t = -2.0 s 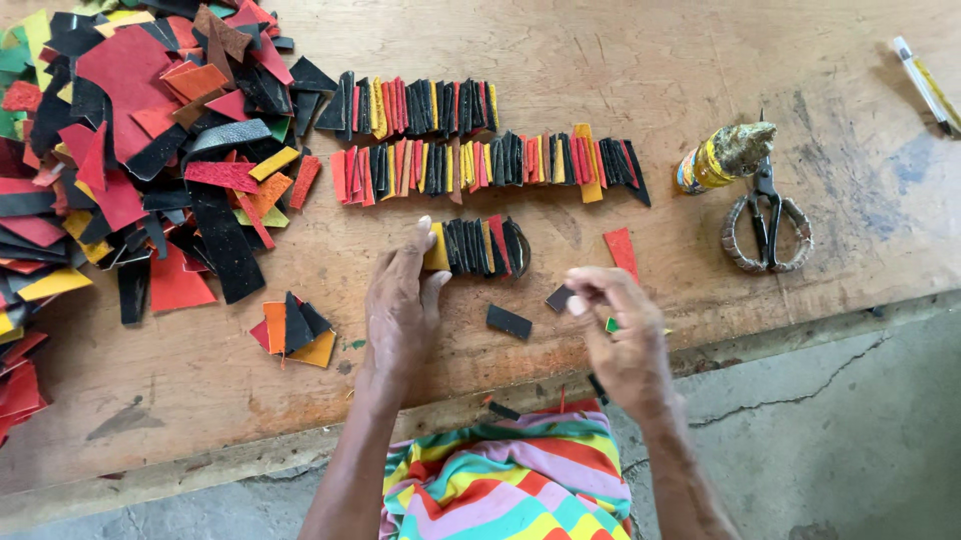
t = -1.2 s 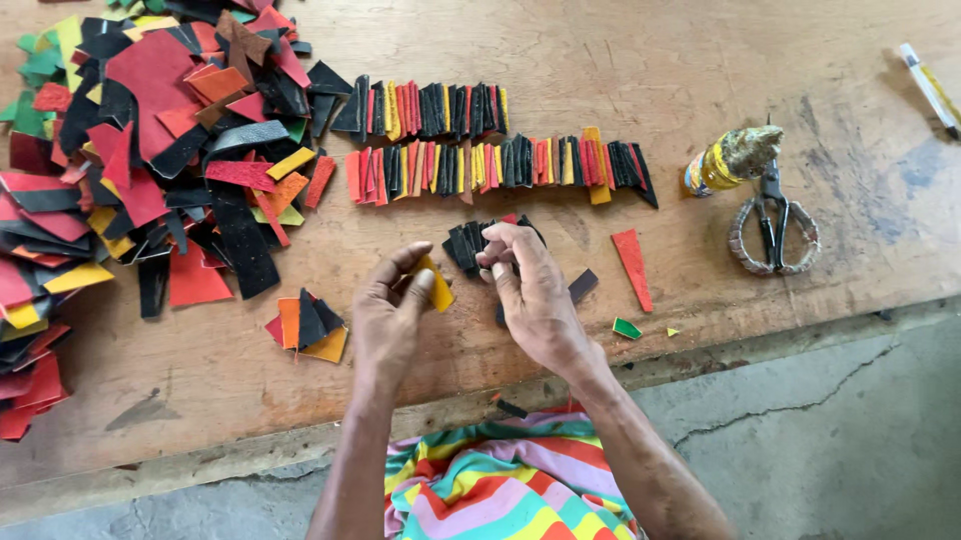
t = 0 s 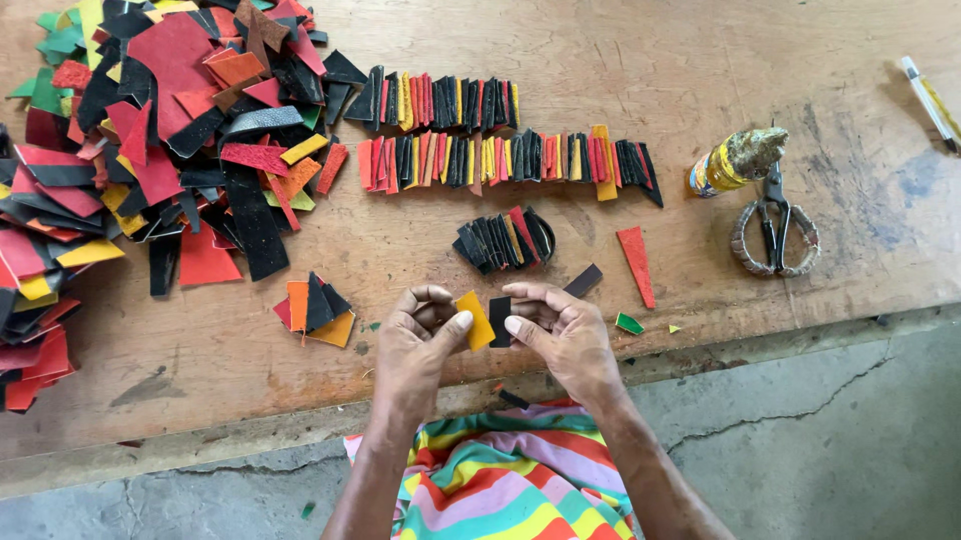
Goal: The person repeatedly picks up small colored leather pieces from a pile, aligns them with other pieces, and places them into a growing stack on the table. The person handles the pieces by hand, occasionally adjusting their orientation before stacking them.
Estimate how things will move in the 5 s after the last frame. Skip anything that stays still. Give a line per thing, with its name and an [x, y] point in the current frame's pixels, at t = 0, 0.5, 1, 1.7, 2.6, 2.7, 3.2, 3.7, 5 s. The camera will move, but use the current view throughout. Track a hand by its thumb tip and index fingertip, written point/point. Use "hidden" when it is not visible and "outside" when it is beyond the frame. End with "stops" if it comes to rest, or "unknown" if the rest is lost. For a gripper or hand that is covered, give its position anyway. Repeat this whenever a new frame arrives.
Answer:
yellow leather piece: [475, 320] [475, 325] [473, 326] [468, 327] [466, 308] [467, 305] [464, 310] [461, 319] [458, 330]
black rectangular leather piece: [500, 321] [499, 319] [494, 321] [487, 319] [485, 303] [485, 300] [480, 305] [477, 316] [473, 326]
left hand: [465, 315]/[451, 295] [469, 323]/[460, 288] [474, 323]/[468, 295] [471, 319]/[466, 300] [474, 325]/[459, 282] [473, 323]/[457, 281] [472, 325]/[450, 280] [471, 335]/[454, 291] [456, 312]/[461, 303]
right hand: [511, 323]/[508, 291] [507, 321]/[505, 292] [504, 322]/[501, 297] [501, 318]/[497, 296] [494, 323]/[490, 293] [495, 322]/[492, 294] [495, 325]/[494, 306] [495, 331]/[492, 294] [482, 310]/[479, 301]

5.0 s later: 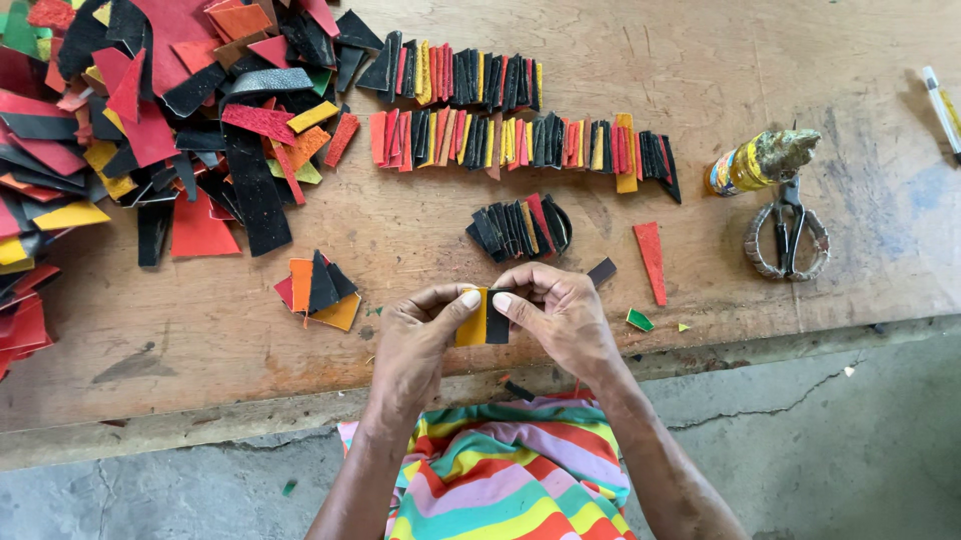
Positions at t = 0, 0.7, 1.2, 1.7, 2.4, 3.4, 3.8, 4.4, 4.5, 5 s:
yellow leather piece: [471, 318] [475, 316] [482, 318] [482, 319] [472, 307] [458, 354] [346, 312] [312, 288] stops
black rectangular leather piece: [497, 318] [501, 316] [505, 320] [501, 320] [493, 303] [477, 329] [342, 286] stops
stack of mostly black leather pieces: [503, 229] [503, 229] [503, 229] [503, 229] [503, 229] [503, 229] [503, 229] [506, 235] [508, 234] [461, 208]
red leather strip: [541, 222] [541, 222] [541, 222] [541, 222] [541, 222] [541, 222] [541, 222] [532, 228] [536, 231] [585, 246]
small bunch of black leather pieces: [554, 224] [554, 224] [554, 224] [554, 224] [554, 224] [554, 224] [554, 224] [544, 230] [549, 231] [596, 244]
left hand: [471, 299]/[475, 290] [473, 299]/[477, 286] [485, 307]/[486, 288] [481, 312]/[485, 293] [482, 328]/[477, 298] [461, 309]/[462, 311] [336, 265]/[320, 251] [529, 274]/[526, 220] [522, 265]/[525, 221] [478, 246]/[488, 216]
right hand: [499, 299]/[495, 289] [502, 295]/[498, 288] [504, 297]/[502, 293] [499, 312]/[497, 307] [492, 319]/[494, 309] [459, 350]/[460, 326] [508, 314]/[508, 282] [545, 248]/[557, 224] [543, 252]/[554, 224] [587, 264]/[595, 222]

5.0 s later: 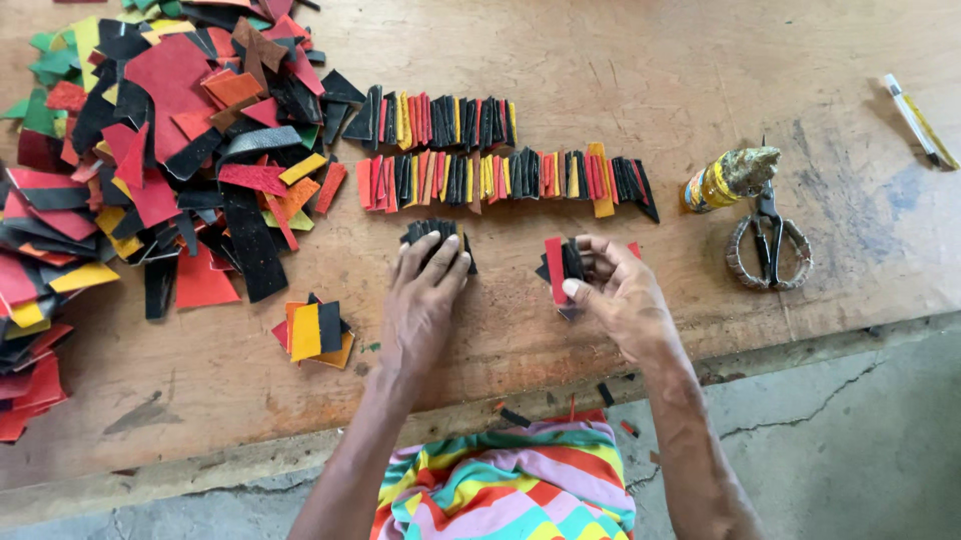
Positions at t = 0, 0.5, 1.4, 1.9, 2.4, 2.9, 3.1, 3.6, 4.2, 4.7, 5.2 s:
stack of mostly black leather pieces: [437, 243] [420, 229] [434, 240] [444, 254] stops
red leather strip: [556, 268] [504, 330] [474, 299] stops
small bunch of black leather pieces: [571, 266] [511, 306] [523, 302] [518, 310] [496, 279] [510, 272] stops
pointed black leather piece: hidden hidden hidden [538, 310] [620, 302] [626, 284] [541, 365] [532, 314] [515, 317] [516, 316] [551, 297]
long tapered orange-red leather piece: [634, 252] [634, 252] [634, 252] [634, 252] [634, 252] [600, 275] [531, 344] [486, 305] [492, 311] [497, 310] [469, 315]
left hand: [458, 278]/[464, 248] [493, 327]/[489, 321] [446, 271]/[413, 215] [504, 323]/[493, 271] [504, 280]/[493, 251] [501, 303]/[509, 294] [511, 345]/[517, 319] [485, 348]/[473, 308] [491, 354]/[474, 317] [497, 351]/[479, 314] [467, 356]/[454, 327]
right hand: [564, 285]/[567, 245] [517, 316]/[517, 291] [530, 331]/[532, 277] [531, 339]/[537, 294] [604, 309]/[606, 294] [606, 287]/[614, 273] [550, 361]/[546, 347] [528, 332]/[516, 302] [513, 330]/[509, 307] [514, 327]/[508, 305] [548, 314]/[548, 295]

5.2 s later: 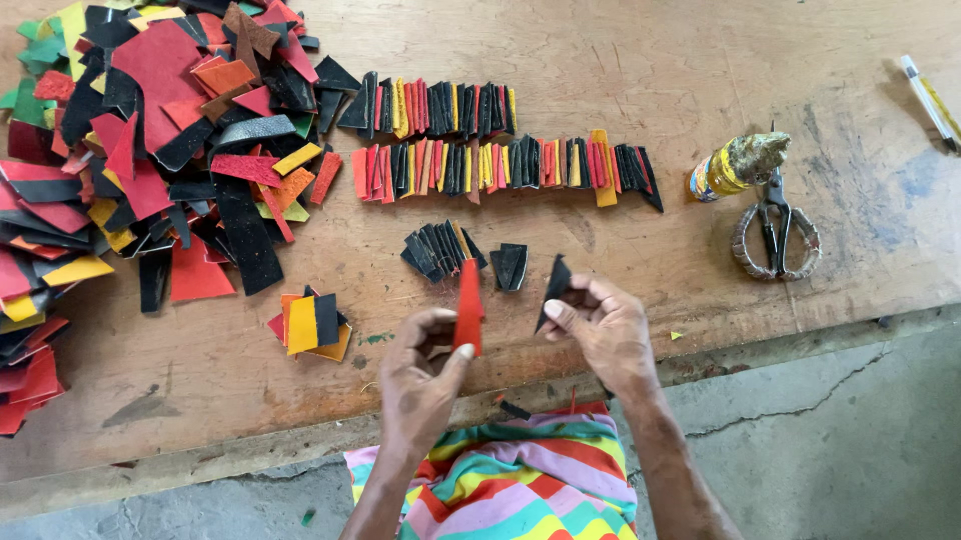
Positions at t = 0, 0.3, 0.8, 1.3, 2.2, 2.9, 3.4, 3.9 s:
red leather strip: [473, 291] [473, 291] [473, 291] [473, 291] [473, 291] [479, 293] [496, 321] [480, 319]
pointed black leather piece: [554, 289] [578, 269] [557, 240] [553, 244] [472, 339] [529, 309] [513, 312] [596, 252]
long tapered orange-red leather piece: [468, 307] [407, 318] [416, 297] [407, 299] [415, 284] stops
left hand: [467, 349]/[454, 319] [406, 338]/[399, 321] [416, 316]/[402, 311] [406, 312]/[398, 307] [418, 304]/[388, 283] [486, 307]/[470, 291] [496, 323]/[502, 303] [477, 320]/[466, 290]
right hand: [551, 307]/[551, 287] [574, 285]/[577, 269] [557, 258]/[565, 239] [557, 258]/[562, 245] [492, 342]/[492, 333] [537, 328]/[540, 303] [524, 329]/[523, 304] [600, 272]/[603, 250]

